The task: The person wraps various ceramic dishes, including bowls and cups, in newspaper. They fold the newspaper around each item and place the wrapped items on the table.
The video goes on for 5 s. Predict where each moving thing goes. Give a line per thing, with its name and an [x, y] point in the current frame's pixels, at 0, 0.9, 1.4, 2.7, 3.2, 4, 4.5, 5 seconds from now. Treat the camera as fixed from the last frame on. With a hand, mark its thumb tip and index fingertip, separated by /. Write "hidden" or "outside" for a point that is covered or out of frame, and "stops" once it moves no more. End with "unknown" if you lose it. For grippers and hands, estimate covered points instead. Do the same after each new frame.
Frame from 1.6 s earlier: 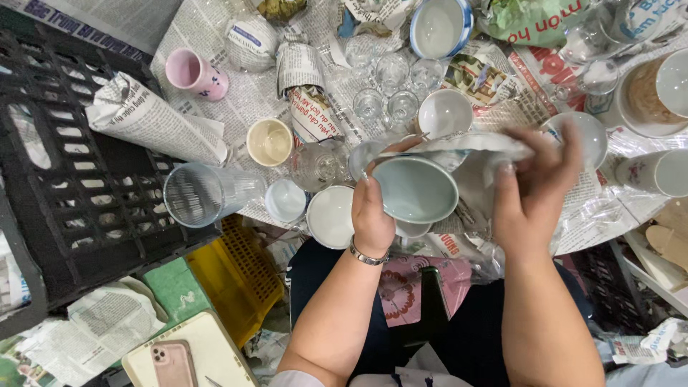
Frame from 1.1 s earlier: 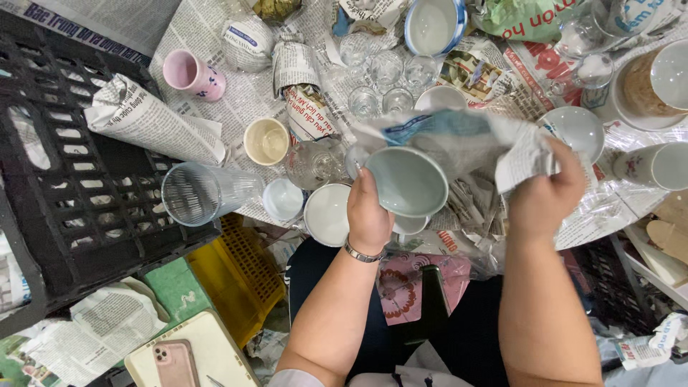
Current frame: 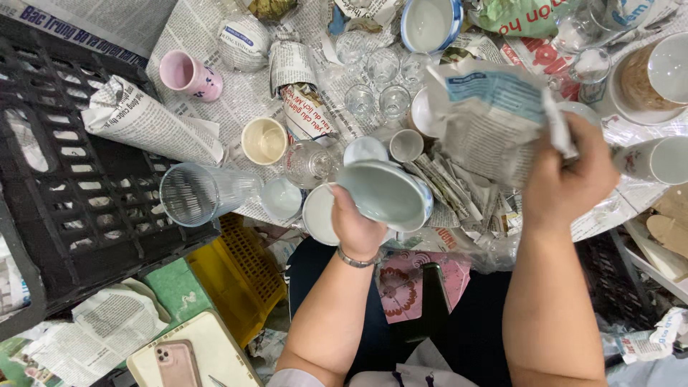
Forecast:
pale blue-green ceramic dish: [385, 195] [406, 199] [437, 190] [438, 173] [452, 190] [441, 168] [440, 184] [460, 212]
newspaper sheet with blue panel: [495, 120] [437, 177] [465, 151] [443, 150] [461, 150] [426, 162] [419, 164] [461, 189]
left hand: [332, 188]/[369, 168] [383, 182]/[415, 158] [412, 206]/[416, 155] [419, 180]/[425, 160] [425, 186]/[429, 167] [421, 176]/[424, 158] [438, 188]/[433, 165] [456, 214]/[451, 180]
right hand: [556, 126]/[561, 115] [470, 193]/[476, 167] [460, 185]/[466, 169] [479, 173]/[491, 149] [471, 222]/[478, 155] [461, 173]/[488, 113] [454, 185]/[461, 139] [569, 214]/[482, 137]

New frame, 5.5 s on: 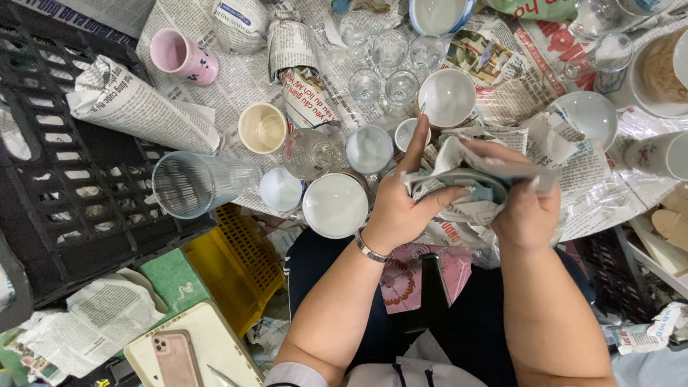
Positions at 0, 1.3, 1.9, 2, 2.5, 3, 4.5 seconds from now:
pale blue-green ceramic dish: [464, 186] [445, 173] [434, 167] [432, 167] [436, 166] [454, 199] hidden
newspaper sheet with blue panel: [473, 183] [459, 175] [449, 179] [445, 179] [440, 171] [470, 213] [450, 188]
left hand: [461, 193]/[422, 116] [456, 205]/[451, 166] [442, 179]/[445, 153] [432, 180]/[440, 152] [440, 176]/[444, 154] [462, 220]/[472, 193] [443, 195]/[445, 158]
right hand: [531, 184]/[490, 161] [518, 214]/[502, 158] [582, 228]/[533, 164] [519, 242]/[484, 195] [467, 193]/[474, 193] [493, 194]/[452, 161] [464, 176]/[467, 159]

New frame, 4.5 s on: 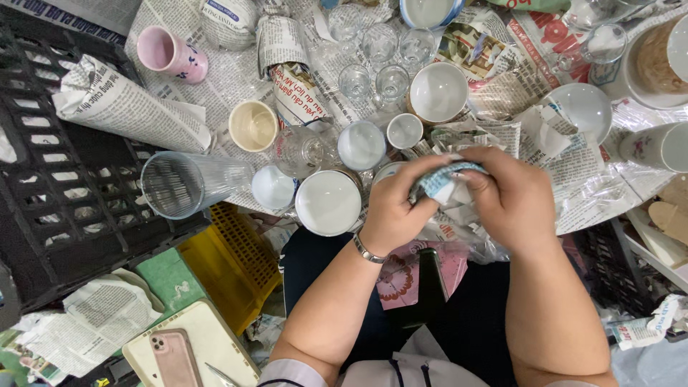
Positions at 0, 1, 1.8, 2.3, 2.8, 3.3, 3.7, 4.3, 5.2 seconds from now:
newspaper sheet with blue panel: [446, 185] [460, 169] [448, 221] [410, 211] [398, 205] [416, 202] [439, 190] [443, 189] [443, 216]
left hand: [440, 192]/[441, 155] [449, 192]/[442, 146] [458, 262]/[446, 227] [335, 181]/[374, 204] [346, 178]/[381, 202] [379, 174]/[400, 193] [428, 175]/[425, 175] [430, 170]/[434, 165] [409, 182]/[436, 128]
right hand: [461, 172]/[464, 155] [487, 153]/[485, 147] [444, 185]/[437, 177] [471, 167]/[434, 156] [417, 197]/[420, 189] [444, 185]/[434, 189] [469, 170]/[454, 176] [480, 147]/[463, 171] [487, 157]/[457, 183]

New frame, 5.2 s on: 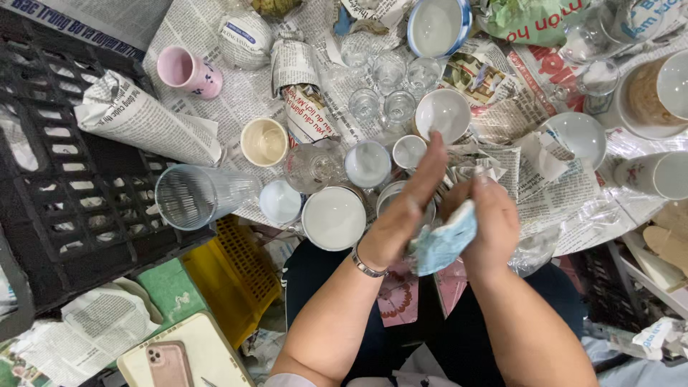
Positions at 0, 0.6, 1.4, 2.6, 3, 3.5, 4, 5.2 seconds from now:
newspaper sheet with blue panel: [444, 239] [461, 210] [445, 216] [567, 98] [503, 102] [492, 121] [494, 119] [504, 126]
left hand: [411, 207]/[438, 156] [439, 214]/[435, 181] [416, 215]/[436, 209] [414, 196]/[428, 171] [403, 179]/[424, 167] [412, 173]/[440, 165] [405, 169]/[427, 154] [380, 181]/[403, 169]
right hand: [486, 183]/[457, 207] [528, 203]/[498, 200] [498, 205]/[469, 203] [639, 64]/[626, 96] [493, 62]/[519, 71] [477, 89]/[490, 83] [492, 79]/[502, 83] [495, 199]/[518, 166]

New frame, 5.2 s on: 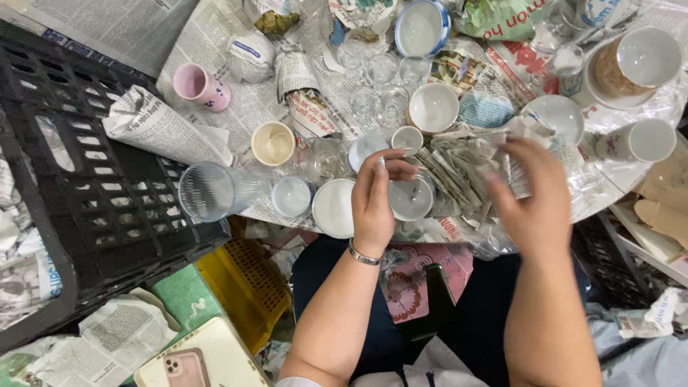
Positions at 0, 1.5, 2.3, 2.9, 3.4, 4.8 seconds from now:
newspaper sheet with blue headline: [473, 161] [458, 154] [451, 167] [446, 169] [472, 165] [540, 153]
left hand: [379, 164]/[400, 153] [441, 181]/[436, 141] [427, 175]/[420, 170] [407, 177]/[410, 190] [403, 169]/[407, 181] [397, 172]/[389, 165]
right hand: [484, 173]/[501, 141] [449, 187]/[452, 170] [466, 169]/[481, 156] [489, 184]/[467, 159] [513, 168]/[505, 166] [638, 142]/[636, 125]

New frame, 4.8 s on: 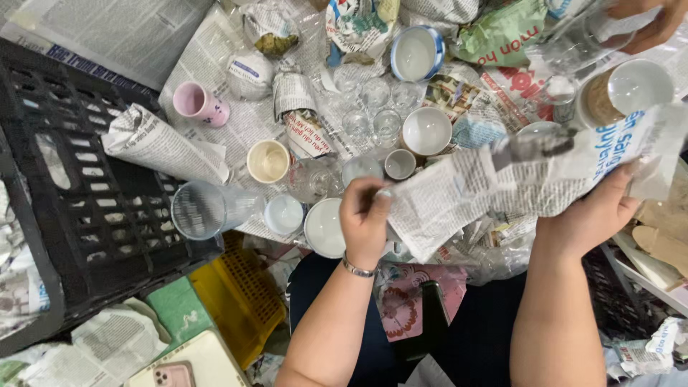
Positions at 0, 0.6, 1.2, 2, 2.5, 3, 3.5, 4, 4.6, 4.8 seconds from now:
newspaper sheet with blue headline: [532, 177] [443, 168] [485, 178] [533, 166] [545, 168] [533, 192] [537, 193] [514, 171] [499, 156] [496, 150]
cream ceramic cup: [269, 161] [269, 161] [269, 161] [269, 161] [269, 161] [266, 159] [264, 158] [260, 158] [263, 155] [253, 145]
left hand: [392, 192]/[385, 184] [400, 184]/[404, 167] [440, 210]/[435, 179] [319, 202]/[292, 185] [276, 178]/[255, 169] [268, 168]/[268, 162] [264, 166]/[280, 171] [265, 170]/[281, 167] [269, 174]/[266, 157] [273, 174]/[259, 153]
right hand: [628, 169]/[627, 153] [458, 228]/[542, 147] [525, 173]/[525, 140] [585, 160]/[554, 137] [588, 160]/[563, 133] [583, 172]/[554, 148] [575, 165]/[545, 146] [571, 151]/[543, 126] [554, 159]/[531, 124] [563, 155]/[538, 121]

